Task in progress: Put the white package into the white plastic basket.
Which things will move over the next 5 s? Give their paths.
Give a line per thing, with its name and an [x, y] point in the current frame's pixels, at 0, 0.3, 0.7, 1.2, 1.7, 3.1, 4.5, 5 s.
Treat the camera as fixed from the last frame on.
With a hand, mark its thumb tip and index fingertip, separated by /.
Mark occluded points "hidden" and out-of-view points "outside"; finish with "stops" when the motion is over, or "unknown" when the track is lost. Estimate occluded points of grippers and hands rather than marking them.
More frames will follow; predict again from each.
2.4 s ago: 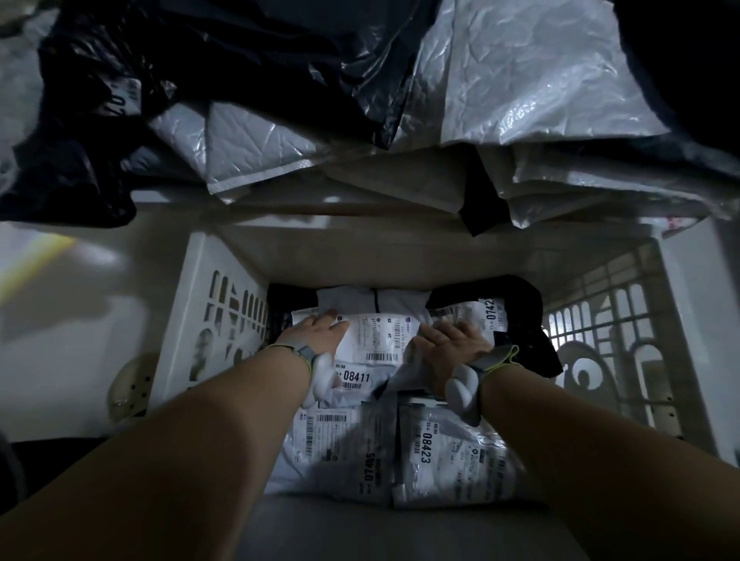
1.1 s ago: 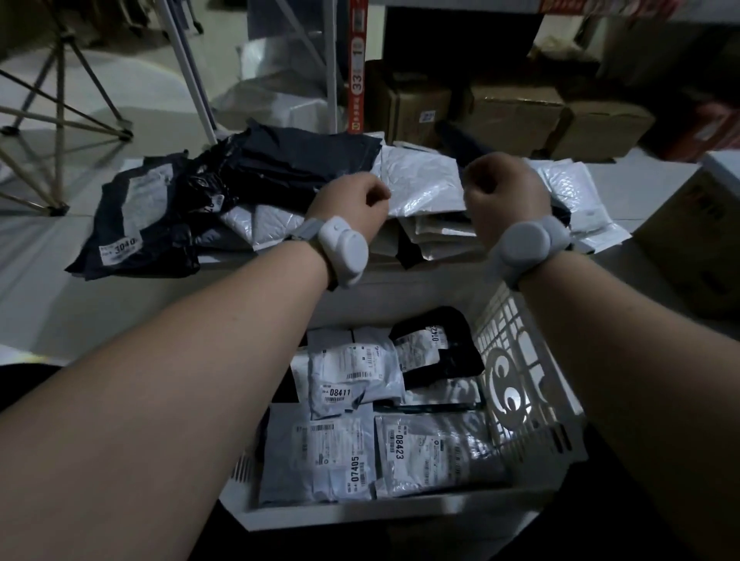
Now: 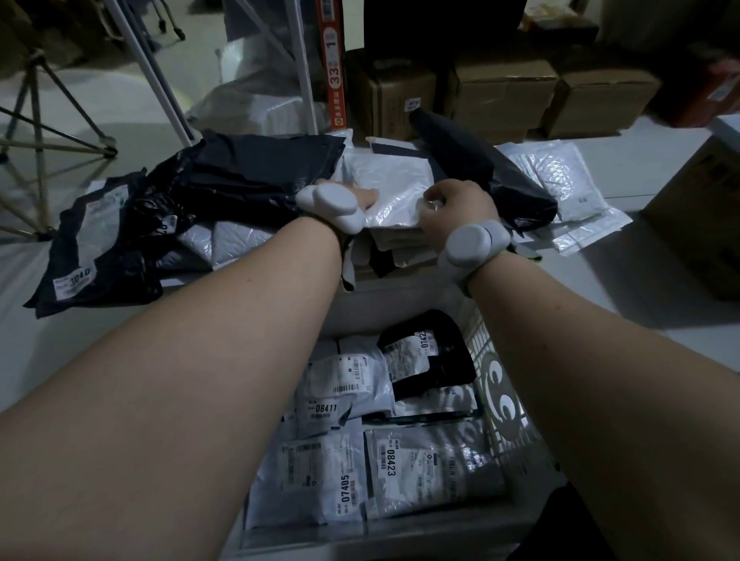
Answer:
small white bubble mailer (08415): [391, 189] [390, 203] [370, 284] [380, 359] [351, 344] [356, 395] [358, 474] [360, 473]
left hand: [366, 176]/[362, 191] [370, 216]/[368, 211] [338, 305]/[341, 294] [356, 366]/[353, 341] [372, 345]/[361, 340] [324, 393]/[337, 372] [308, 464]/[303, 459] unknown
right hand: [425, 197]/[423, 190] [430, 194]/[423, 197] [377, 281]/[384, 275] [385, 350]/[393, 351] [389, 293]/[347, 336] [388, 363]/[416, 321] unknown

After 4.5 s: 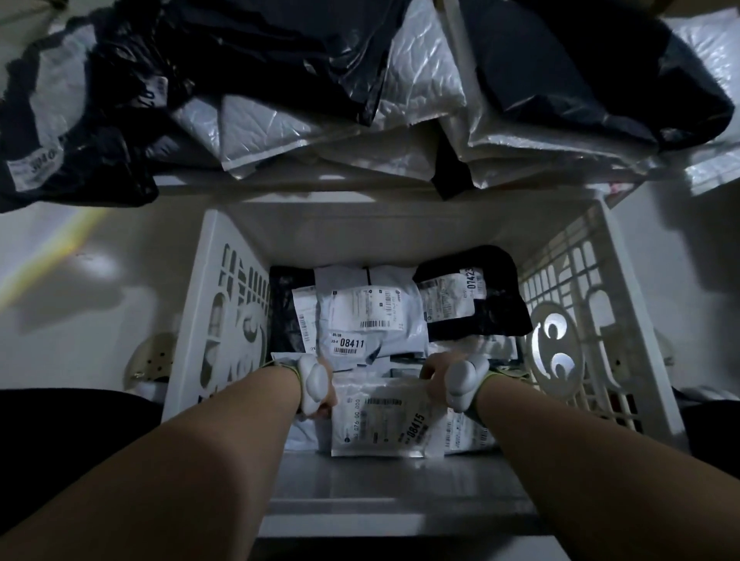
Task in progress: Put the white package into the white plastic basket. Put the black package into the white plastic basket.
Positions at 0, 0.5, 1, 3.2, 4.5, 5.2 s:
black package (08418): hidden hidden hidden hidden [438, 233] [404, 296]
dark gray-black package (08404): [289, 49] [289, 49] [289, 49] [296, 10] [358, 199] [354, 361]

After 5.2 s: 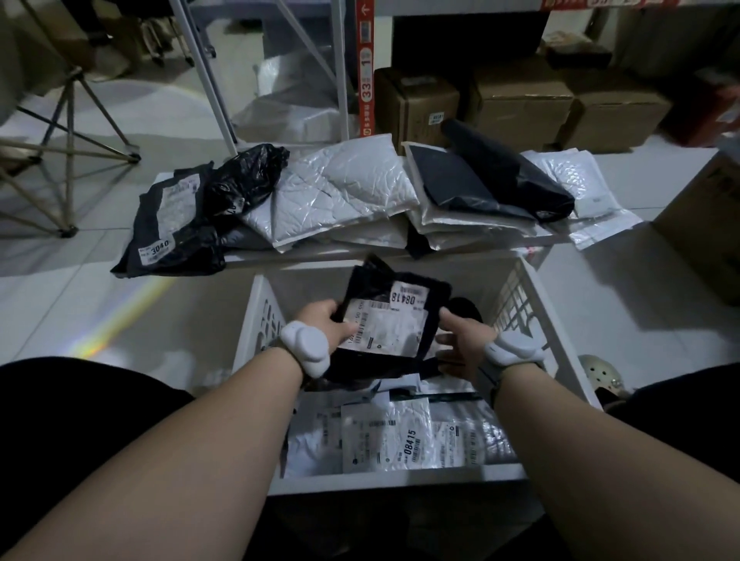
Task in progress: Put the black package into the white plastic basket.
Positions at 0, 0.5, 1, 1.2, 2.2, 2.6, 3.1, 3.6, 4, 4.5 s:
black package (08418): [391, 318] [394, 305] [390, 289] [388, 275] [331, 149] [334, 147] [378, 216] [390, 322] [395, 332] [378, 351]
dark gray-black package (08404): [358, 365] [366, 380] [369, 364] [370, 353] [319, 207] [317, 210] [316, 182] stops
left hand: [356, 326]/[354, 317] [366, 305]/[352, 314] [358, 292]/[353, 303] [355, 287]/[358, 286] [299, 161]/[301, 150] [299, 154]/[293, 143] [347, 205]/[337, 207] [378, 301]/[351, 304] [352, 299]/[349, 298] [369, 316]/[365, 319]
right hand: [437, 304]/[434, 325] [417, 332]/[427, 328] [420, 313]/[421, 310] [418, 303]/[424, 302] [358, 168]/[365, 166] [369, 159]/[372, 153] [411, 236]/[411, 225] [416, 317]/[416, 312] [425, 319]/[428, 315] [417, 310]/[434, 287]

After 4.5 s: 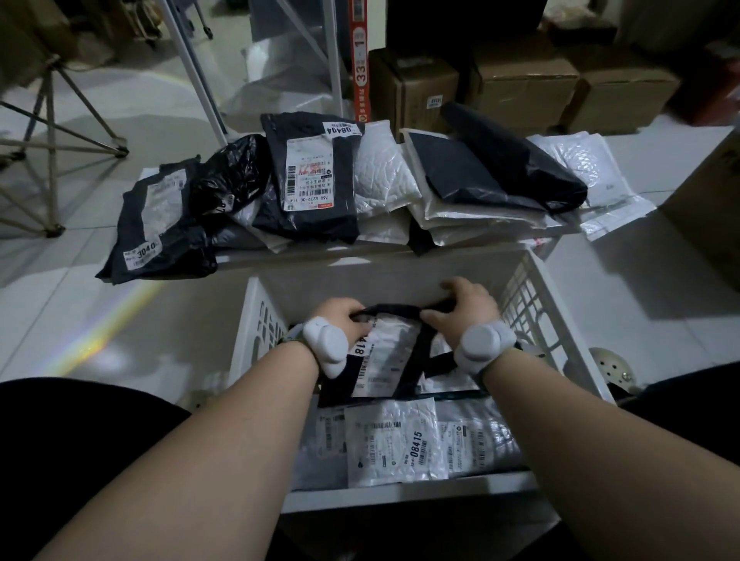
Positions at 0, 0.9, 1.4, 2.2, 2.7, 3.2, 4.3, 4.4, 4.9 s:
black package (08418): [382, 354] [414, 355] [462, 393] [463, 412] [467, 424] [483, 419] [481, 425] stops
left hand: [371, 318]/[367, 321] [393, 323]/[374, 323] [406, 365]/[409, 365] [410, 382]/[413, 376] [400, 375]/[408, 368] [398, 372]/[406, 367] [347, 256]/[356, 251] [335, 237]/[345, 233] [295, 212]/[294, 202]
right hand: [422, 310]/[439, 285] [428, 342]/[443, 341] [487, 367]/[510, 358] [476, 375]/[464, 362] [455, 396]/[445, 379] [476, 385]/[476, 372] [424, 272]/[417, 269] [414, 253]/[406, 251] [349, 209]/[355, 197]

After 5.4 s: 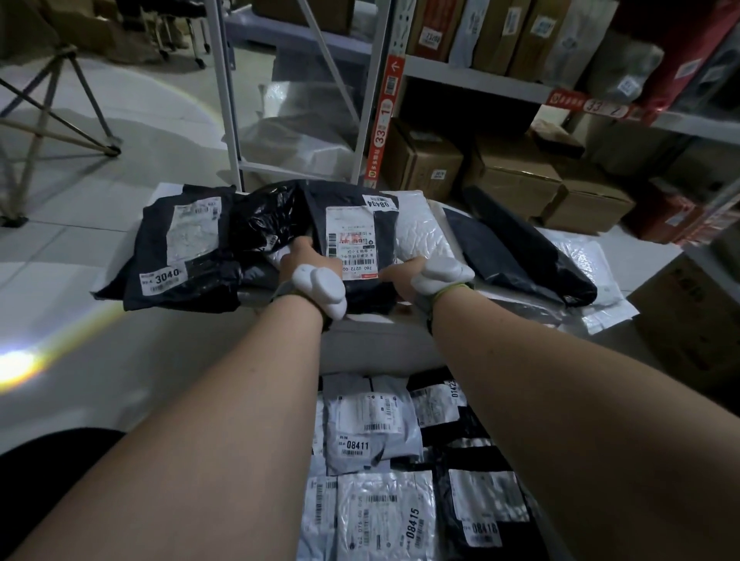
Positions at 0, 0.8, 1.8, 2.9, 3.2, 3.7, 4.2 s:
dark gray-black package (08404): [350, 244] [400, 310] [437, 382] [390, 412] [410, 429] [440, 427] [434, 424]
left hand: [331, 258]/[309, 241] [394, 327]/[381, 314] [395, 409]/[377, 405] [374, 404]/[361, 392] [407, 419]/[402, 414] [395, 378]/[365, 372] [406, 430]/[402, 424]
right hand: [379, 266]/[390, 269] [419, 350]/[422, 342] [447, 393]/[451, 394] [450, 424]/[453, 428] [424, 446]/[426, 400] [446, 420]/[453, 422] [437, 416]/[438, 427]

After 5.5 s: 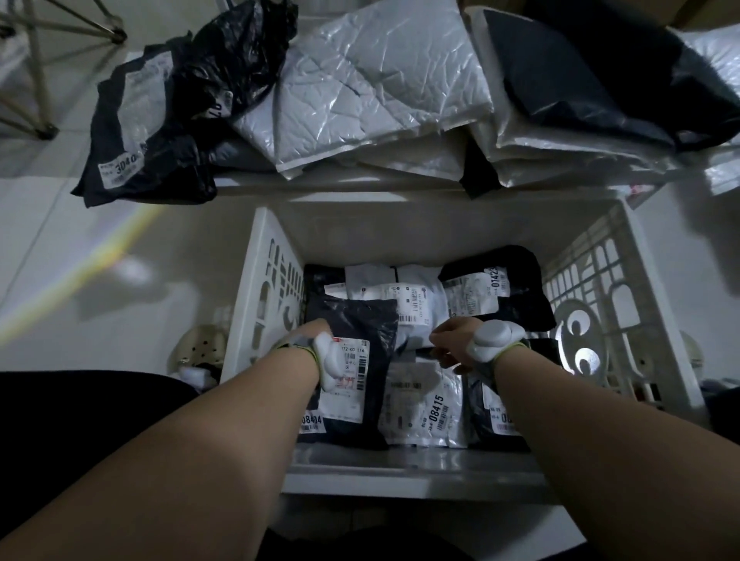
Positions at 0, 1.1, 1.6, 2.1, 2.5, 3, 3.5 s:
left hand: [331, 346]/[330, 343] [362, 354]/[366, 334] [387, 366]/[395, 339] [389, 347]/[386, 339] [399, 337]/[394, 318] [399, 335]/[395, 321] [394, 222]/[392, 209]
right hand: [430, 333]/[431, 343] [458, 332]/[459, 332] [478, 329]/[471, 303] [473, 335]/[473, 309] [479, 310]/[487, 299] [469, 315]/[477, 300] [494, 236]/[502, 236]

